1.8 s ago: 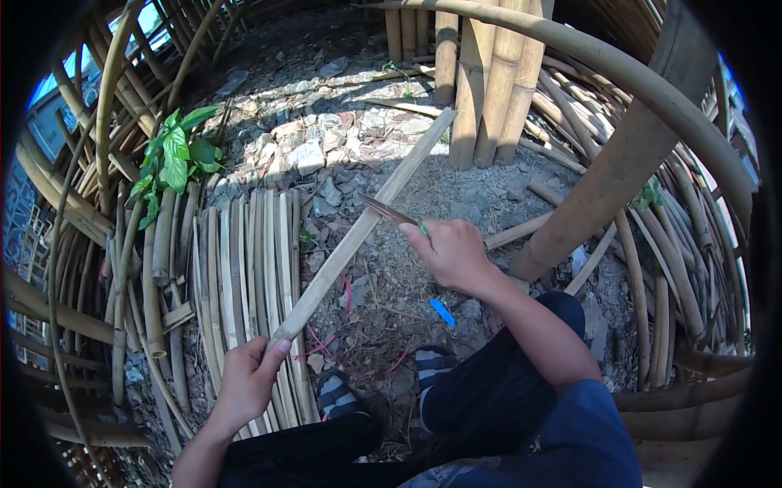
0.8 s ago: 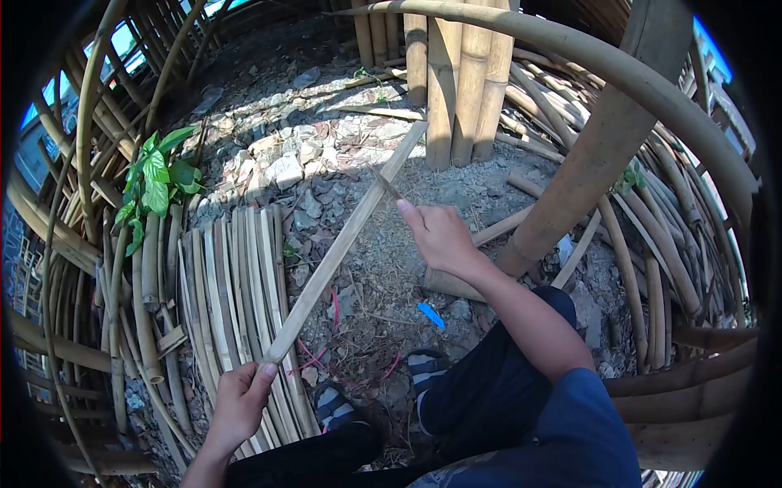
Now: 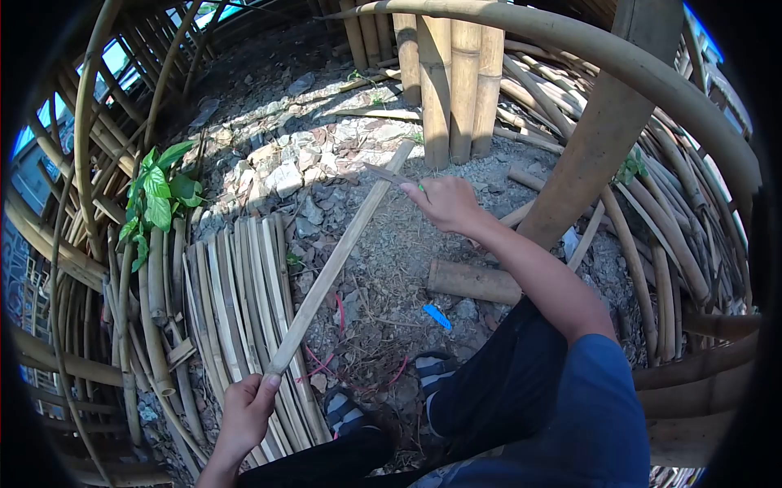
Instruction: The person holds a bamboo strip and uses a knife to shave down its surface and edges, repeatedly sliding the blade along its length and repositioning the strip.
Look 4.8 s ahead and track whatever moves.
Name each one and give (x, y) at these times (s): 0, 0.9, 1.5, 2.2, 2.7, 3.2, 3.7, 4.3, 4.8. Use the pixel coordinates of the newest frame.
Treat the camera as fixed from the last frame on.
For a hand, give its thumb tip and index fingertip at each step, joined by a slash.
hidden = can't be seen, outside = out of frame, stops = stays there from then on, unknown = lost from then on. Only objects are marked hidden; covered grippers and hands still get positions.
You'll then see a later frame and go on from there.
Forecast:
flat bamboo strip: (336, 260) (337, 261) (338, 264) (338, 260) (332, 249) (313, 253) (307, 258) (318, 268) (321, 269)
knife with green patterned handle: (411, 184) (394, 200) (415, 188) (408, 196) (452, 165) (430, 182) (503, 176) (474, 245) (473, 247)
left hand: (274, 376)/(271, 403) (278, 373)/(275, 400) (279, 374)/(276, 401) (279, 374)/(275, 399) (272, 373)/(269, 402) (266, 362)/(265, 389) (267, 350)/(265, 377) (280, 342)/(275, 368) unknown
right hand: (402, 193)/(424, 211) (386, 220)/(413, 233) (396, 206)/(423, 223) (400, 198)/(425, 214) (454, 163)/(465, 190) (414, 195)/(450, 193) (501, 166)/(487, 185) (472, 238)/(471, 238) (492, 223)/(485, 230)

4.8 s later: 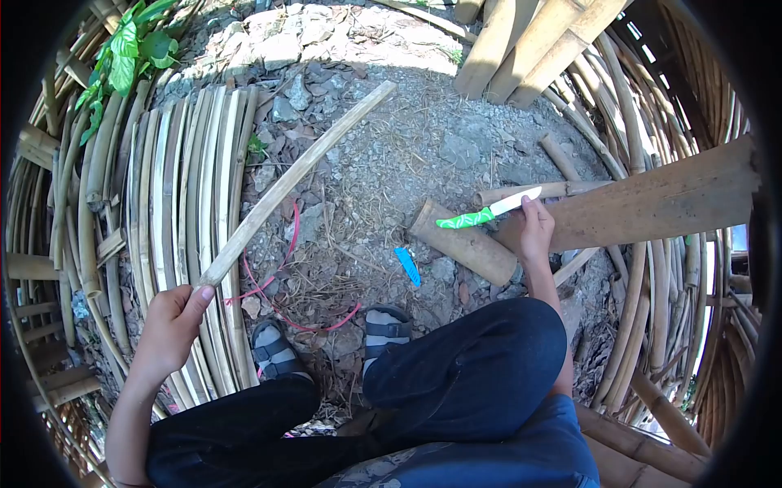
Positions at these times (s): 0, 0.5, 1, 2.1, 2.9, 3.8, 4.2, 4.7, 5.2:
flat bamboo strip: (281, 182) (287, 185) (285, 188) (290, 190) (301, 195) (294, 198) (304, 204) (310, 199) (291, 176)
knife with green patterned handle: (489, 212) (487, 236) (484, 230) (521, 212) (505, 225) (484, 244) (482, 236) (483, 225) (592, 201)
right hand: (525, 196)/(512, 199) (525, 203)/(502, 194) (522, 203)/(502, 204) (540, 206)/(533, 210) (521, 215)/(518, 224) (489, 241)/(492, 248) (486, 234)/(489, 243) (509, 221)/(508, 227) (628, 172)/(596, 184)

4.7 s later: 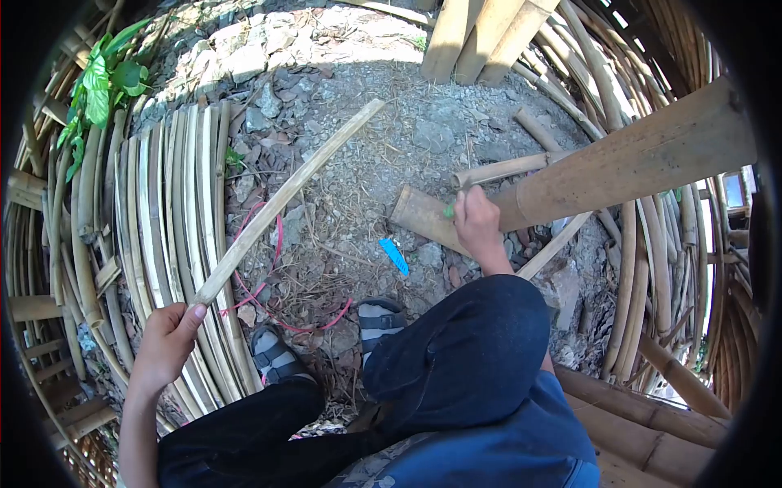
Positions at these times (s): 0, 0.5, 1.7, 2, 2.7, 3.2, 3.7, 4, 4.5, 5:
flat bamboo strip: (280, 200) (254, 180) (328, 314) (352, 322) (354, 321) (330, 287) (212, 203) (201, 187) (198, 294) (220, 297)
knife with green patterned handle: (457, 204) (554, 159) (332, 417) (342, 418) (344, 409) (358, 398) (367, 351) (359, 364) (268, 330) (307, 288)
left hand: (201, 305)/(193, 337) (182, 307)/(179, 342) (236, 410)/(240, 400) (238, 417)/(239, 403) (247, 415)/(249, 402) (240, 409)/(238, 396) (170, 354)/(190, 370) (169, 326)/(185, 328) (176, 341)/(203, 359) (186, 347)/(215, 366)
right hand: (483, 197)/(483, 203) (590, 124)/(555, 140) (322, 362)/(312, 413) (336, 360)/(329, 420) (338, 339)/(336, 404) (351, 328)/(352, 391) (379, 298)/(339, 319) (373, 325)/(313, 306) (257, 279)/(226, 318) (301, 281)/(285, 302)

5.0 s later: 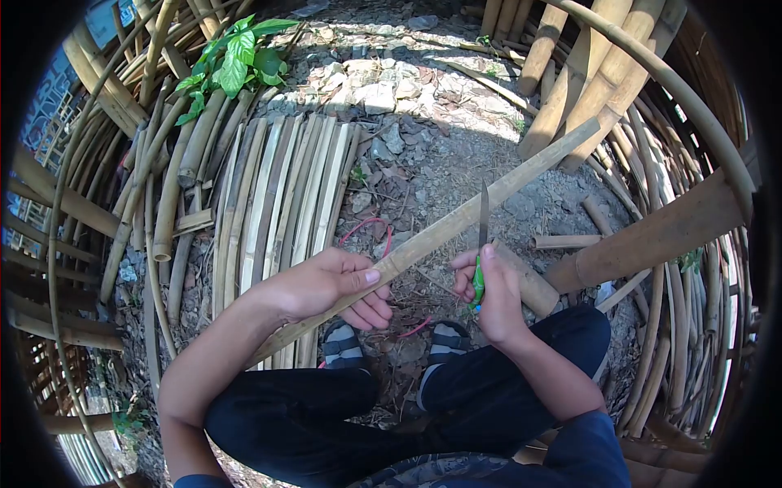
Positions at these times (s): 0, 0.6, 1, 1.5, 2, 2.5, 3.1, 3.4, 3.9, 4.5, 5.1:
flat bamboo strip: (428, 240) (483, 169) (509, 180) (517, 172) (509, 172) (483, 173) (499, 193) (505, 187) (484, 190) (487, 185) (481, 180)
knife with green patterned handle: (480, 254) (442, 272) (432, 287) (439, 279) (436, 277) (511, 216) (439, 269) (444, 263) (482, 230) (490, 224) (494, 228)
left hand: (378, 268)/(383, 295) (384, 270)/(376, 263) (402, 288)/(393, 283) (399, 286)/(390, 275) (393, 285)/(379, 277) (378, 282)/(358, 287) (389, 291)/(366, 295) (389, 286)/(364, 290) (375, 283)/(349, 292) (373, 288)/(346, 293) (358, 288)/(334, 299)
right hand: (483, 246)/(455, 264) (434, 287)/(440, 294) (419, 293)/(437, 299) (417, 283)/(455, 287) (425, 277)/(454, 289) (493, 214)/(518, 236) (425, 273)/(450, 282) (426, 266)/(457, 275) (471, 235)/(486, 254) (481, 228)/(497, 241) (487, 232)/(497, 250)

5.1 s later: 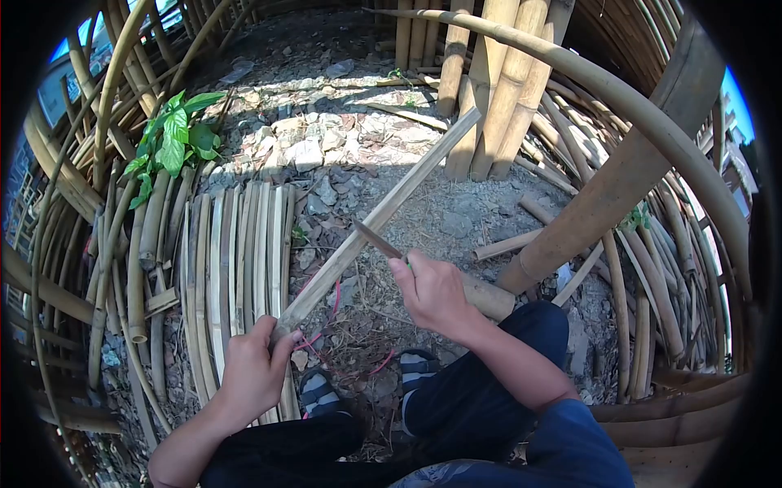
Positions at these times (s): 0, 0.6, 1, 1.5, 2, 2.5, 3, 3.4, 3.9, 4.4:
flat bamboo strip: (376, 220) (371, 230) (380, 230) (369, 231) (366, 232) (371, 235) (367, 219) (370, 224) (373, 229) (369, 231)
knife with green patterned handle: (401, 257) (413, 234) (390, 262) (439, 194) (414, 224) (445, 192) (454, 179) (438, 194) (446, 197) (444, 184)
left hand: (293, 335)/(276, 347) (292, 342)/(273, 351) (297, 344)/(278, 353) (289, 348)/(270, 356) (287, 346)/(269, 356) (291, 348)/(274, 359) (281, 343)/(264, 351) stops
right hand: (392, 264)/(411, 276) (407, 235)/(429, 248) (382, 268)/(407, 275) (437, 197)/(451, 219) (411, 216)/(428, 233) (438, 193)/(454, 208) (456, 182)/(462, 207) (431, 194)/(450, 210) (446, 188)/(457, 210) (438, 186)/(455, 202)

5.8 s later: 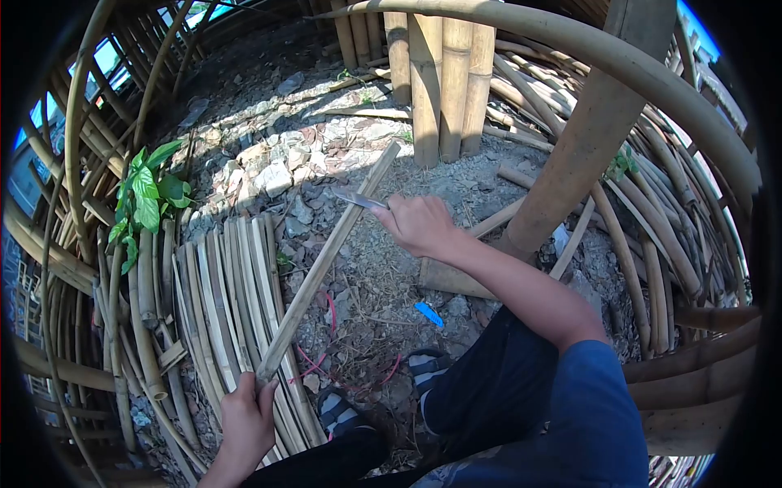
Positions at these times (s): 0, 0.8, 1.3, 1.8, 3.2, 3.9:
flat bamboo strip: (324, 260) (310, 252) (286, 248) (289, 248) (320, 255) (319, 259)
knife with green patterned handle: (384, 207) (427, 172) (444, 210) (397, 186) (401, 187) (403, 184)
left hand: (273, 386)/(258, 396) (262, 380)/(250, 389) (250, 375)/(238, 388) (250, 365)/(242, 387) (268, 370)/(255, 392) (266, 370)/(254, 392)
right hand: (376, 208)/(401, 216) (422, 181)/(443, 187) (425, 201)/(447, 207) (402, 181)/(406, 216) (408, 186)/(428, 193) (401, 192)/(419, 202)

